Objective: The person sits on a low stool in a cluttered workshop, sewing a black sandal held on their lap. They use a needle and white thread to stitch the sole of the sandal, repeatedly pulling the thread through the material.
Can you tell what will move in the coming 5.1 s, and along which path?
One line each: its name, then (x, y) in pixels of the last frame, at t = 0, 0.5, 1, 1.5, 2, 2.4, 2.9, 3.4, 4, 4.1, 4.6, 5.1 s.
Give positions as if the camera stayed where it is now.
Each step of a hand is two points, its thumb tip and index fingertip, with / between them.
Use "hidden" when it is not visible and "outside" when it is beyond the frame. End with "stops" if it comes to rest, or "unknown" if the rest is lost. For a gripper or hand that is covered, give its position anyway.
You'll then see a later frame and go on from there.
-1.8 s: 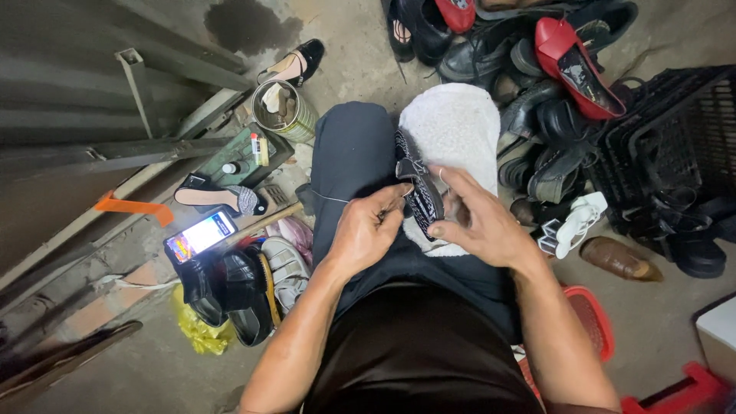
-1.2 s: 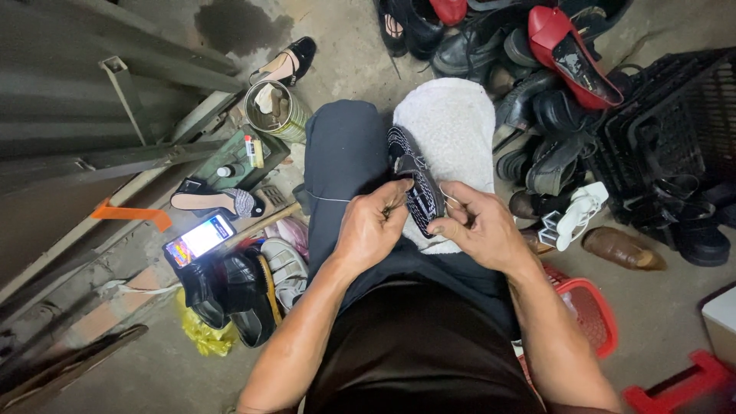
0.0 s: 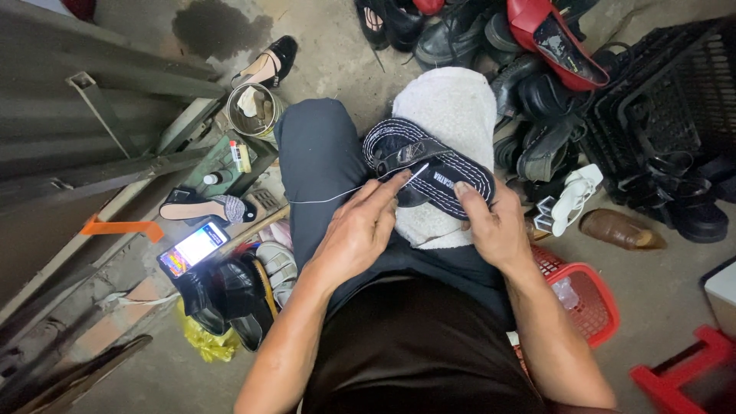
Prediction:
black sandal with white stitching: (428, 167) (429, 167) (430, 168) (426, 169) (425, 168) (424, 168) (407, 171) (374, 173) (374, 173) (374, 173) (375, 174) (381, 177)
sewing awl needle: (401, 186) (406, 184) (408, 183) (404, 181) (405, 180) (404, 179) (402, 181) (340, 181) (340, 176) (339, 177) (341, 180) (299, 216)
white thread: (328, 199) (328, 199) (328, 199) (328, 199) (328, 199) (328, 199) (441, 182) (418, 158) (397, 167) (400, 164) (379, 158) (345, 185)
left hand: (389, 206)/(407, 178) (403, 199)/(415, 181) (408, 194)/(421, 178) (397, 193)/(419, 169) (394, 194)/(422, 166) (394, 194)/(423, 167) (385, 191)/(410, 179) (346, 183)/(355, 173) (348, 174)/(354, 183) (350, 168)/(354, 183) (358, 174)/(352, 184) (317, 204)/(297, 231)
right hand: (461, 180)/(464, 207) (461, 181)/(464, 210) (463, 187)/(465, 212) (448, 191)/(450, 179) (450, 190)/(449, 179) (443, 193)/(447, 176) (418, 209)/(433, 186) (445, 170)/(441, 174) (402, 189)/(399, 186) (408, 186)/(394, 188) (396, 180)/(381, 157) (403, 186)/(391, 177)

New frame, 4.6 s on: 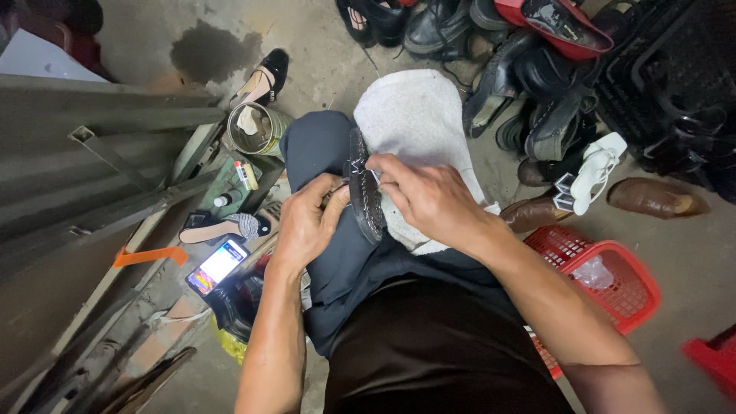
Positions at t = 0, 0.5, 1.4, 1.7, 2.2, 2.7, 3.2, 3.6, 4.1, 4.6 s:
black sandal with white stitching: (365, 184) (371, 186) (359, 193) (366, 189) (381, 185) (376, 186) (402, 169) (423, 170) (426, 180) (442, 192)
sewing awl needle: (333, 193) (299, 231) (340, 213) (358, 235) (324, 227) (345, 215) (369, 204) (406, 184) (234, 300) (165, 358)
white thread: (362, 169) (335, 199) (337, 206) (342, 216) (331, 213) (342, 202) (356, 193) (396, 179) (321, 238) (320, 217)
left hand: (349, 185)/(345, 195) (315, 218)/(300, 246) (359, 204)/(362, 214) (368, 221)/(358, 245) (330, 217)/(335, 240) (351, 206)/(352, 228) (370, 204)/(360, 208) (390, 187)/(391, 172) (225, 293)/(241, 314) (172, 341)/(155, 331)
right hand: (387, 186)/(368, 165) (394, 192)/(382, 184) (366, 230)/(398, 146) (376, 210)/(411, 127) (401, 212)/(417, 217) (377, 217)/(386, 171) (427, 203)/(428, 163) (444, 212)/(449, 165) (458, 205)/(457, 165) (487, 225)/(484, 181)

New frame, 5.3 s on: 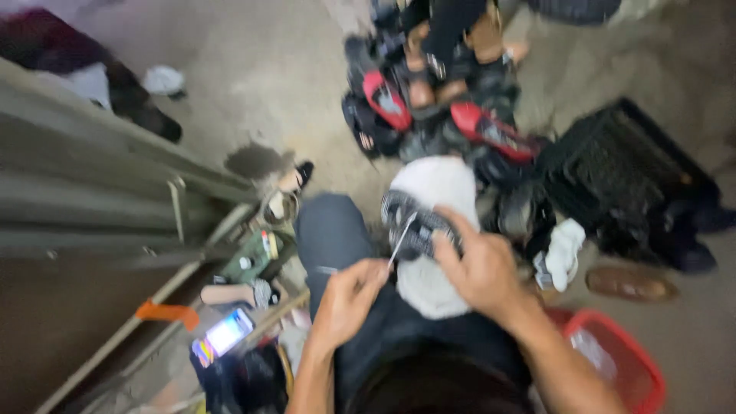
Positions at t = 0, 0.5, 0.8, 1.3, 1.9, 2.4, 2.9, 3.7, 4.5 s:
black sandal with white stitching: (420, 227) (379, 229) (379, 229) (379, 229) (392, 233) (394, 235) (399, 224) (413, 215) (408, 192)
sewing awl needle: (254, 294) (303, 245) (320, 241) (356, 240) (373, 237) hidden hidden (327, 220) (395, 208)
white thread: (401, 239) (419, 197) (357, 226) (383, 206) (406, 229) (331, 243) (333, 238) (373, 232) (348, 222)
left hand: (384, 272)/(392, 271) (294, 239)/(307, 260) (341, 225)/(337, 239) (369, 235)/(372, 234) (378, 226)/(380, 231) (382, 241)/(389, 237) (394, 235)/(397, 227) (330, 250)/(328, 226) (392, 223)/(404, 210)
right hand: (439, 239)/(439, 207) (473, 176)/(468, 171) (461, 202)/(472, 178) (426, 189)/(425, 211) (410, 272)/(427, 253) (416, 258)/(429, 263) (417, 252)/(415, 239) (437, 221)/(437, 238) (431, 199)/(430, 228)

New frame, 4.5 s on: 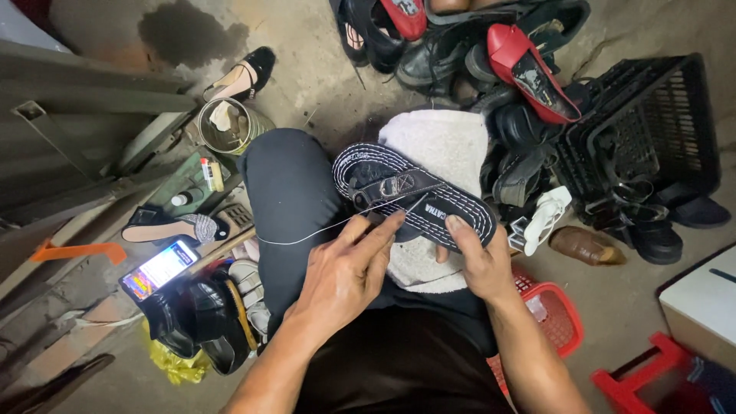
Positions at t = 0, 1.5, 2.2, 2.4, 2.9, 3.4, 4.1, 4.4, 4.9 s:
black sandal with white stitching: (414, 198) (391, 216) (373, 220) (373, 220) (373, 220) (371, 213) (365, 216) (365, 214) (376, 217)
sewing awl needle: (391, 219) hidden hidden hidden hidden hidden (282, 236) (317, 232) (324, 256)
white thread: (322, 230) hidden (383, 204) (384, 202) hidden hidden (328, 217) (342, 220) (353, 228)
left hand: (384, 242)/(403, 223) (359, 235)/(383, 213) (359, 220)/(339, 234) (359, 217)/(338, 232) (357, 212)/(349, 216) (358, 215)/(342, 221) (311, 234)/(288, 219) (341, 214)/(336, 230) (345, 243)/(326, 271)
right hand: (443, 212)/(432, 246) (395, 252)/(399, 218) (405, 243)/(402, 239) (409, 228)/(399, 195) (420, 244)/(395, 245) (386, 217)/(374, 191) (395, 233)/(386, 227) (420, 262)/(424, 267) (381, 255)/(384, 203)

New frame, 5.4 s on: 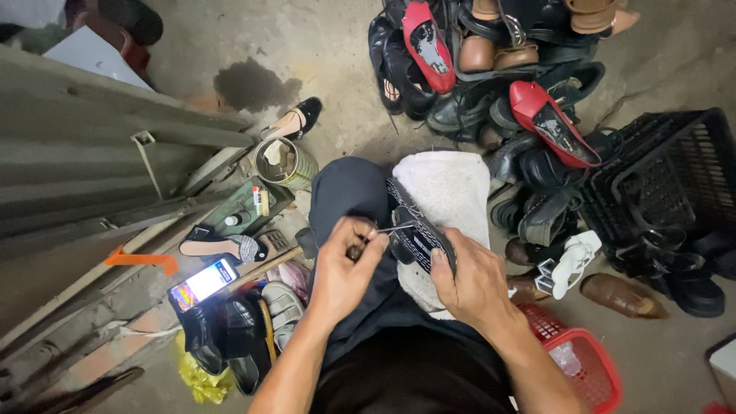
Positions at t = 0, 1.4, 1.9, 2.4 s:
black sandal with white stitching: (420, 230) (425, 227) (402, 236) (402, 236)
sewing awl needle: (359, 247) (386, 265) (193, 290) (360, 254)
white thread: (393, 229) (336, 247) (359, 239) (385, 232)
left hand: (381, 237)/(374, 240) (404, 260)/(408, 263) (214, 274)/(205, 292) (384, 254)/(382, 224)
right hand: (434, 254)/(436, 246) (453, 248)/(444, 234) (508, 228)/(490, 236) (426, 241)/(417, 219)

